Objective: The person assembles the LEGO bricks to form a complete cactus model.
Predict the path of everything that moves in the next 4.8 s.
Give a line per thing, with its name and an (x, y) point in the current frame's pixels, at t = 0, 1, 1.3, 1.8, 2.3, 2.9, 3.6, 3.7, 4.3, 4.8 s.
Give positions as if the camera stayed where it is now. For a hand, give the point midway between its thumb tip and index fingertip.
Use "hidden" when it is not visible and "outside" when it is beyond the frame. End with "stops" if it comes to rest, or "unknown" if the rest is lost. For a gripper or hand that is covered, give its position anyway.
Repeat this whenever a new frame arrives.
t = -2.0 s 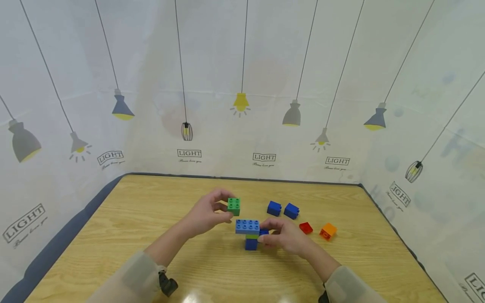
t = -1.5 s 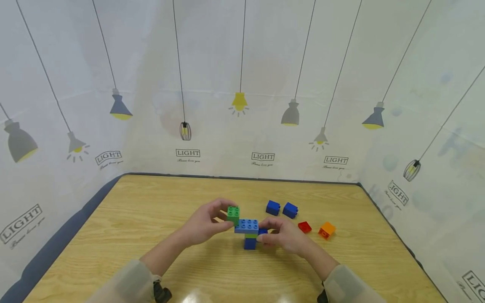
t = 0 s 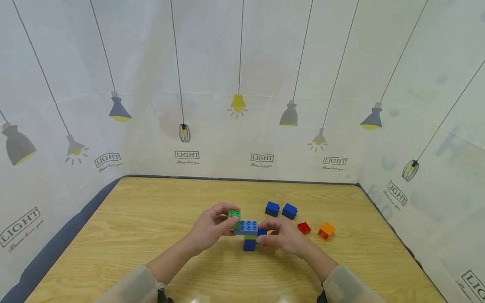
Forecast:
right hand: (256, 230) (256, 230) (256, 230) (256, 230) (256, 230) (256, 230) (256, 230) (256, 230) (264, 224) (298, 215)

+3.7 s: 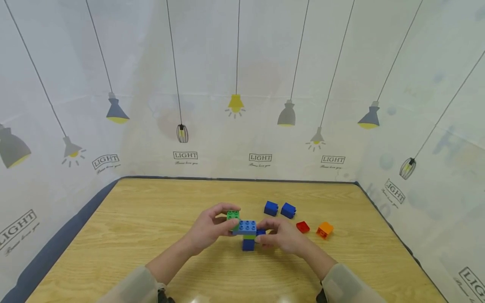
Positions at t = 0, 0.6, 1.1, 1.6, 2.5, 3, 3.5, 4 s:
flat red brick: (302, 227) (302, 227) (302, 227) (302, 227) (302, 225) (292, 222) (280, 226) (269, 229)
right hand: (255, 230) (263, 224) (297, 214) (304, 218) (297, 226) (288, 219) (276, 221) (266, 225)

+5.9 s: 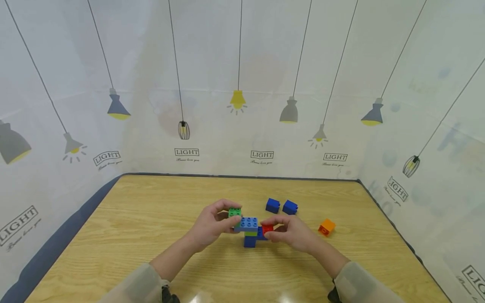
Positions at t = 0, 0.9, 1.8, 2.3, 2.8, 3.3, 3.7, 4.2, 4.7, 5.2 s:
orange square brick: (327, 227) (327, 227) (327, 227) (327, 227) (319, 221) (304, 219) (291, 221) (279, 224) stops
right hand: (263, 225) (302, 210) (322, 222) (323, 224) (315, 218) (299, 215) (287, 217) (276, 220) (272, 221) (271, 220)

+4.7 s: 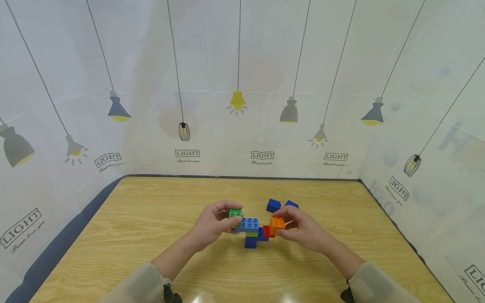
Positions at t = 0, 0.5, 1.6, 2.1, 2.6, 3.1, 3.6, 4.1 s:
right hand: (273, 221) (272, 221) (271, 220) (271, 216) (271, 216) (281, 209) (295, 204) (295, 202)

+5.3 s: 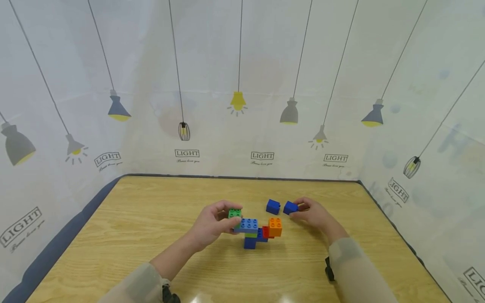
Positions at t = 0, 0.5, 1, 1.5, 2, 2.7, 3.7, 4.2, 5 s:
dark blue square brick: (291, 208) (296, 208) (291, 203) (279, 203) (263, 213) (254, 216) stops
right hand: (290, 207) (294, 207) (289, 200) (277, 200) (262, 208) (253, 208) (250, 211) (250, 211) (259, 200)

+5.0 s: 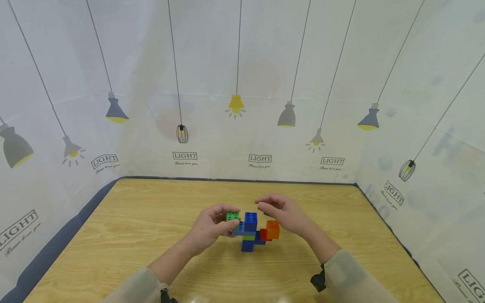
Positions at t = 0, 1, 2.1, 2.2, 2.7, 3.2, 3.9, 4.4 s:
dark blue square brick: (269, 210) (269, 210) (270, 208) (270, 208) (271, 209) (277, 207) (285, 204) (276, 203)
right hand: (257, 202) (275, 203) (272, 207) (272, 207) (273, 208) (279, 205) (284, 199) (275, 198)

